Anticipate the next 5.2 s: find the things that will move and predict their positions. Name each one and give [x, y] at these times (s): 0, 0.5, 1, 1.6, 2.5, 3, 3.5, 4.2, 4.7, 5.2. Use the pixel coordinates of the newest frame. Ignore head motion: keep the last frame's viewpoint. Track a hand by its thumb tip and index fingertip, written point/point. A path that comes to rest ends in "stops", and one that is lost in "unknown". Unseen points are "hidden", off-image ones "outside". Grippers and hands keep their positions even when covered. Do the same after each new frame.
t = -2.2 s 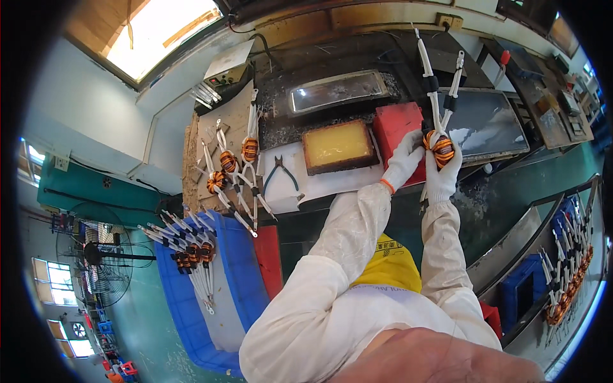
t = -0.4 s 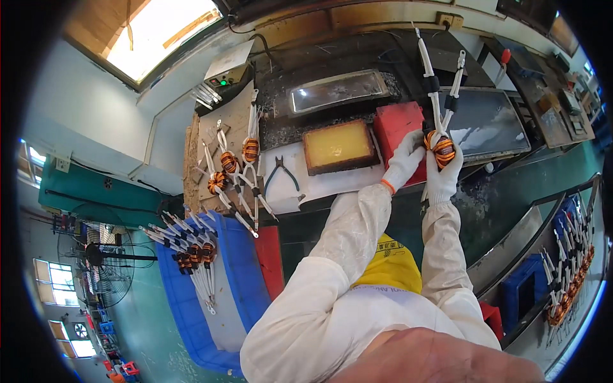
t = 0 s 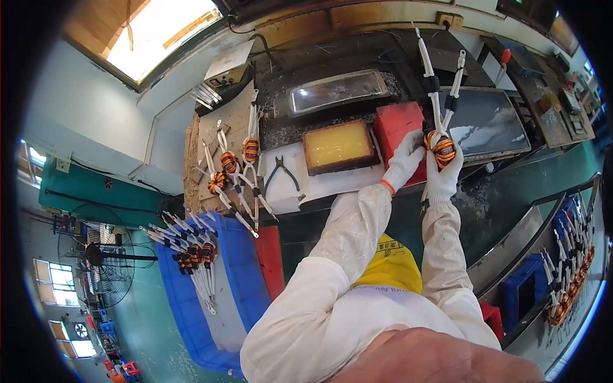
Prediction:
copper toroidal coil with white leads: [440, 148] [440, 149] [440, 149] [439, 149] [499, 189] [539, 301] [527, 344] [535, 345] [550, 326] [547, 324]
left hand: [422, 150]/[422, 133] [422, 149]/[422, 131] [422, 150]/[422, 132] [422, 150]/[422, 133] [416, 147]/[419, 133] [417, 144]/[421, 131] [416, 144]/[420, 131] [415, 143]/[419, 131] [412, 144]/[415, 131] [387, 160]/[389, 148]

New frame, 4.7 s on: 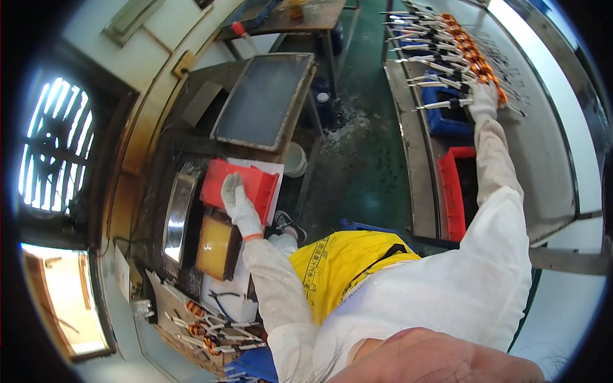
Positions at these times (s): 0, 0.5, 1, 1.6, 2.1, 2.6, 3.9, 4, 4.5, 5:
thin metal skimming scraper: hidden hidden hidden [222, 121] [210, 130] [158, 212] [166, 224] [161, 212] [152, 193] [154, 234]
left hand: [239, 186]/[230, 177] [238, 218]/[230, 210] [229, 298]/[228, 298] [227, 294]/[225, 295] stops
right hand: [472, 94]/[471, 86] [472, 89]/[466, 71] [297, 100]/[290, 93] [221, 119]/[221, 106] [205, 126]/[206, 126] [160, 198]/[159, 195] [182, 216]/[177, 215] [179, 207]/[174, 206] [168, 181]/[166, 180] [168, 231]/[164, 230]

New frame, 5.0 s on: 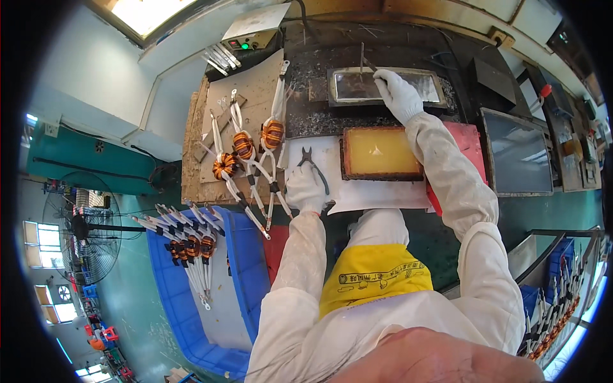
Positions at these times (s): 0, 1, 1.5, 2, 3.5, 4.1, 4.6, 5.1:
thin metal skimming scraper: [365, 61] [367, 89] [415, 62] [416, 68] hidden hidden hidden hidden
right hand: [379, 82]/[377, 75] [377, 115]/[376, 108] [429, 80]/[429, 74] [431, 81]/[431, 77] [494, 100]/[494, 97] [503, 121]/[502, 116] [483, 145]/[480, 139] [473, 145]/[472, 140]

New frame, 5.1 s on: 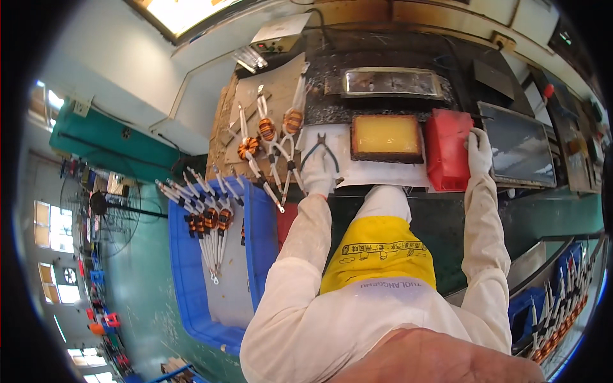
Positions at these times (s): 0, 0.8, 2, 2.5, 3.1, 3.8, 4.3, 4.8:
copper toroidal coil with white leads: [267, 129] [267, 129] [267, 129] [267, 128] [266, 127] [292, 105] [463, 151] [470, 147]
left hand: [324, 162]/[324, 151] [334, 184]/[333, 171] [267, 139]/[252, 140] [276, 131]/[261, 134] [277, 128]/[265, 133] [306, 111]/[294, 103] [465, 164]/[457, 141] [473, 164]/[465, 143]
right hand: [471, 134]/[470, 130] [472, 135]/[471, 131] [472, 137]/[471, 133] [473, 139]/[472, 135] [473, 138]/[473, 134] [471, 138]/[470, 133] [461, 175]/[461, 164] [474, 138]/[477, 130]

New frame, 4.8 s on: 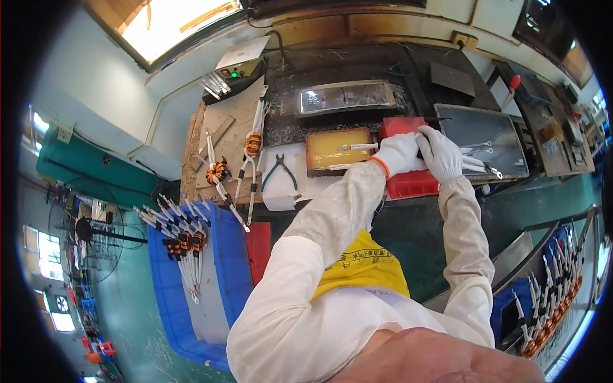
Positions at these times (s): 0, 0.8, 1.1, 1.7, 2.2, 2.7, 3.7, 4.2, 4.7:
left hand: [424, 165]/[416, 146] [420, 162]/[413, 143] [420, 162]/[414, 142] [419, 161]/[413, 143] [418, 159]/[413, 143] [418, 160]/[413, 143] [420, 162]/[413, 142] [419, 163]/[413, 140] [395, 152]/[398, 137]
right hand: [420, 140]/[423, 131] [422, 134]/[422, 136] [421, 134]/[422, 135] [421, 134]/[422, 135] [421, 135]/[422, 135] [422, 134]/[422, 134] [422, 134]/[422, 134] [421, 134]/[422, 133] [412, 151]/[418, 134]

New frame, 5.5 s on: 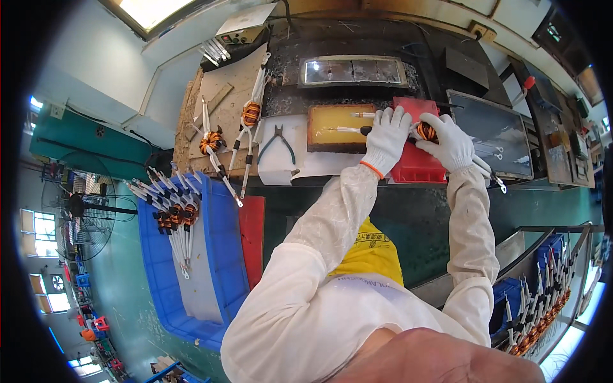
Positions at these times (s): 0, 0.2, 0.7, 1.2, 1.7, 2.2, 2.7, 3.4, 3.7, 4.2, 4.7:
copper toroidal coil with white leads: [426, 130] [427, 131] [426, 130] [426, 131] [422, 119] [417, 102] [415, 97] stops
left hand: [404, 131]/[406, 116] [404, 131]/[406, 116] [402, 132]/[407, 117] [402, 133]/[407, 118] [405, 113]/[407, 104] [404, 97]/[406, 90] stops
right hand: [422, 145]/[424, 119] [423, 144]/[424, 118] [422, 144]/[424, 119] [425, 145]/[424, 118] [421, 133]/[424, 107] [415, 114]/[421, 92] [413, 109]/[421, 89] stops

